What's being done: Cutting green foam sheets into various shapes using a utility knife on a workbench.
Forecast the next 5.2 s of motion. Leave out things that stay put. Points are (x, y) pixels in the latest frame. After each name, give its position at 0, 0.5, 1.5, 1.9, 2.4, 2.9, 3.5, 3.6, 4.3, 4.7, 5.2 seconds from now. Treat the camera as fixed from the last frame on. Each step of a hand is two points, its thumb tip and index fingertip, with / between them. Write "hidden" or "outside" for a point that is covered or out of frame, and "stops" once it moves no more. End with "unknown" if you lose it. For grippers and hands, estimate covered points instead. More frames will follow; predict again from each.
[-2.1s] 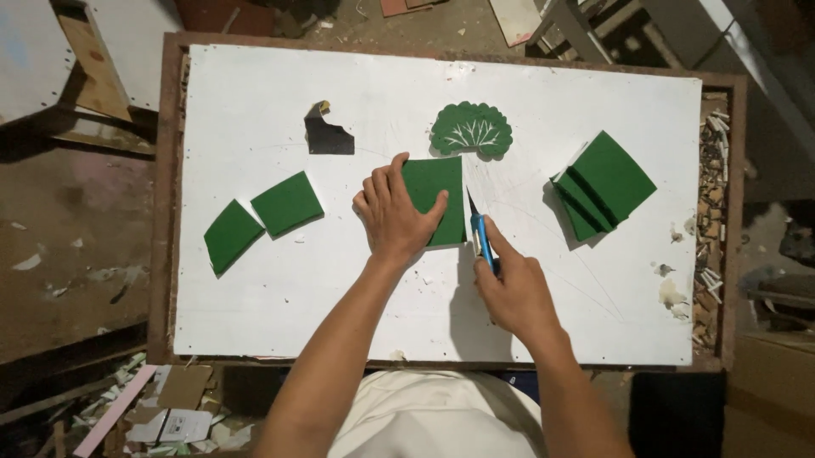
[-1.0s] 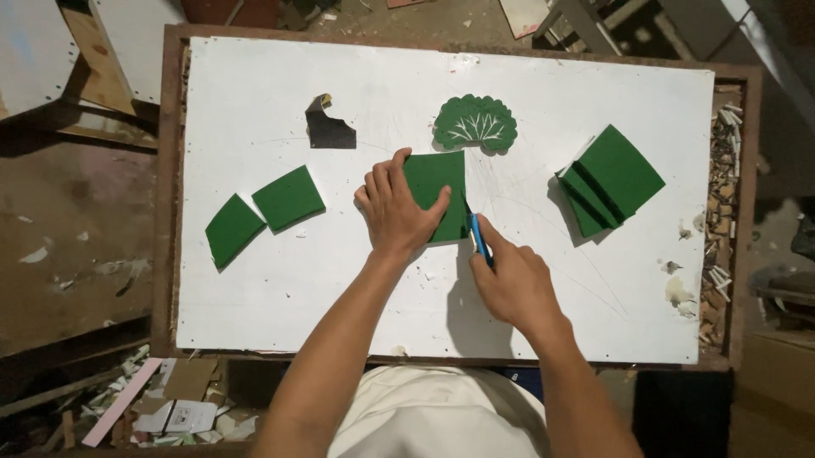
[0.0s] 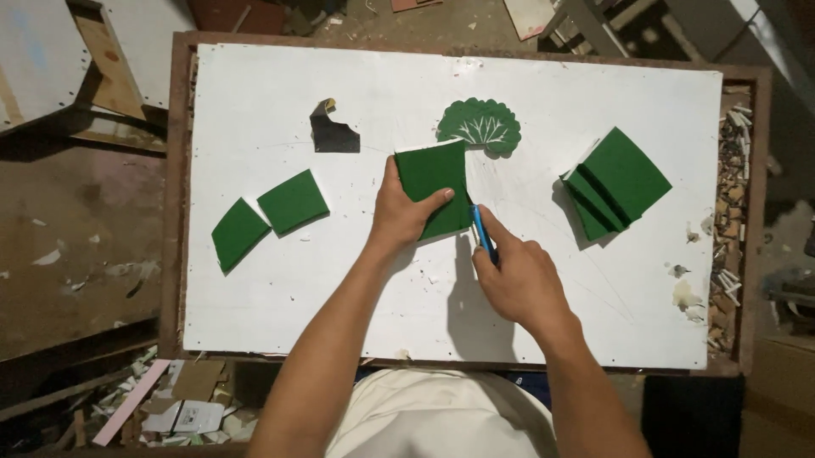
blue utility knife: (483, 232) (482, 222) (477, 219) (475, 218) (475, 218) (495, 251) (492, 249) (491, 248) (481, 240) (509, 248) (489, 236)
left hand: (456, 195)/(418, 168) (455, 195)/(419, 168) (455, 195)/(418, 170) (454, 197)/(419, 169) (456, 197)/(420, 166) (443, 196)/(407, 167) (445, 200)/(409, 169) (444, 199)/(407, 171) (435, 199)/(399, 172) (437, 201)/(402, 172) (443, 199)/(410, 169)
right hand: (485, 252)/(487, 217) (487, 240)/(486, 208) (484, 236)/(485, 208) (479, 234)/(482, 211) (475, 235)/(478, 210) (493, 247)/(487, 213) (493, 240)/(479, 215) (491, 237)/(477, 215) (478, 228)/(468, 206) (506, 241)/(497, 212) (490, 227)/(477, 200)

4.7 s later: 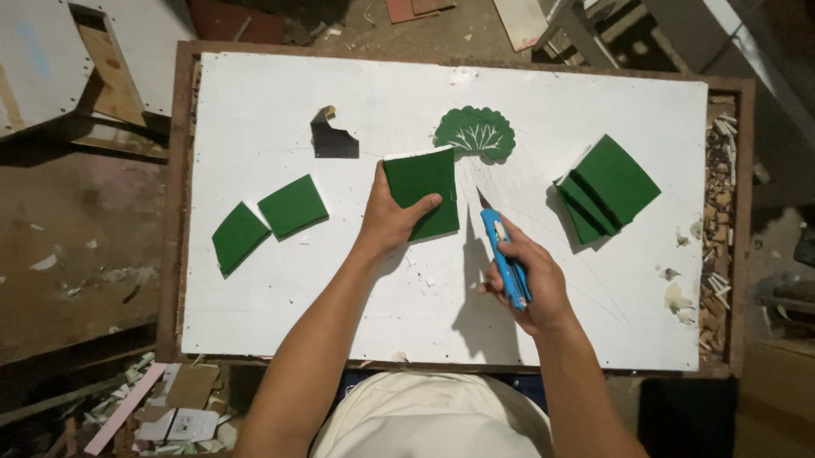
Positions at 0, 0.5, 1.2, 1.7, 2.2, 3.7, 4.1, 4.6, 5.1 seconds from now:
green foam sheet: (423, 195) (423, 193) (422, 193) (424, 193) (421, 196) (429, 218) (434, 201) (424, 195) (430, 195)
blue utility knife: (504, 251) (485, 239) (484, 233) (480, 224) (506, 223) (502, 220) (508, 215) (493, 216) (516, 224)
left hand: (434, 205)/(400, 177) (440, 202)/(408, 174) (444, 204)/(410, 176) (441, 203)/(408, 174) (440, 200)/(403, 168) (440, 227)/(446, 171) (411, 188)/(388, 152) (410, 190)/(398, 158) (421, 192)/(418, 170)
right hand: (502, 243)/(493, 216) (486, 230)/(473, 204) (476, 222)/(467, 199) (469, 210)/(463, 192) (496, 228)/(488, 207) (473, 223)/(487, 220) (476, 217)/(491, 219) (461, 221)/(476, 223) (504, 239)/(511, 222)

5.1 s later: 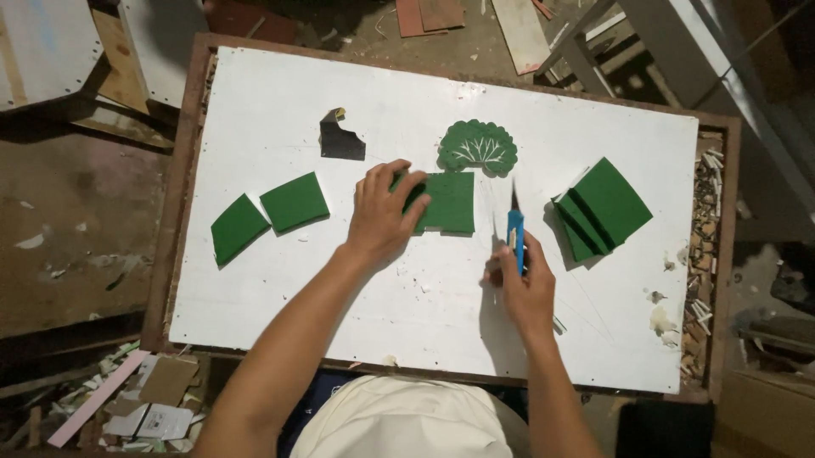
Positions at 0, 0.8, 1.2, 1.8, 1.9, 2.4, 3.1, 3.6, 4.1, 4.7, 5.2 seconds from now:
blue utility knife: (516, 237) (477, 274) (486, 271) (495, 261) (495, 262) (481, 273) (478, 271) (474, 269) (473, 268) (477, 267) (480, 267)
left hand: (425, 198)/(424, 177) (426, 234)/(425, 181) (414, 233)/(423, 180) stops
right hand: (504, 250)/(510, 234) (473, 283)/(470, 262) (479, 282)/(478, 257) (493, 276)/(488, 260) (495, 275)/(489, 258) (478, 284)/(474, 256) (475, 282)/(473, 256) (474, 282)/(474, 260) (472, 279)/(475, 260) (475, 277)/(476, 258) (480, 277)/(480, 259)

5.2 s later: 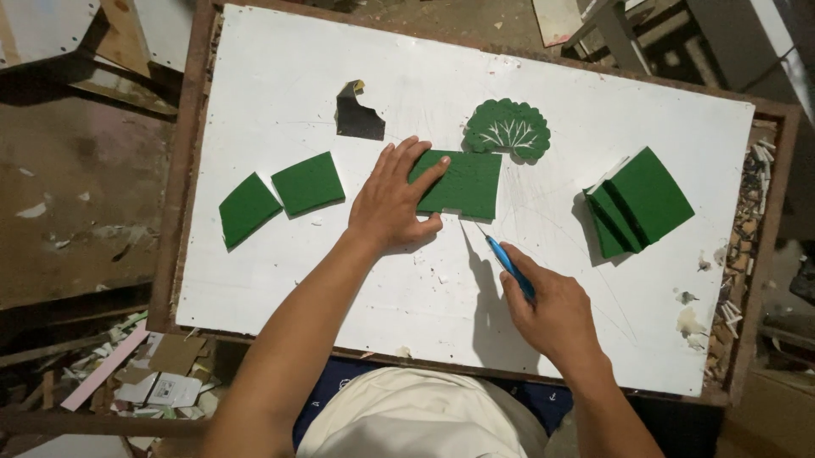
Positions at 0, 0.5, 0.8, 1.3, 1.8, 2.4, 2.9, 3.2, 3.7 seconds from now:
blue utility knife: (507, 263) (504, 263) (501, 260) (496, 254) (510, 255) (538, 262) (536, 256) (542, 257) (544, 258)
right hand: (507, 275)/(506, 254) (502, 273)/(502, 252) (501, 273)/(502, 252) (500, 269)/(500, 247) (519, 277)/(511, 251) (534, 264)/(522, 284) (536, 256)/(527, 281) (544, 254)/(525, 285) (547, 259)/(526, 280)

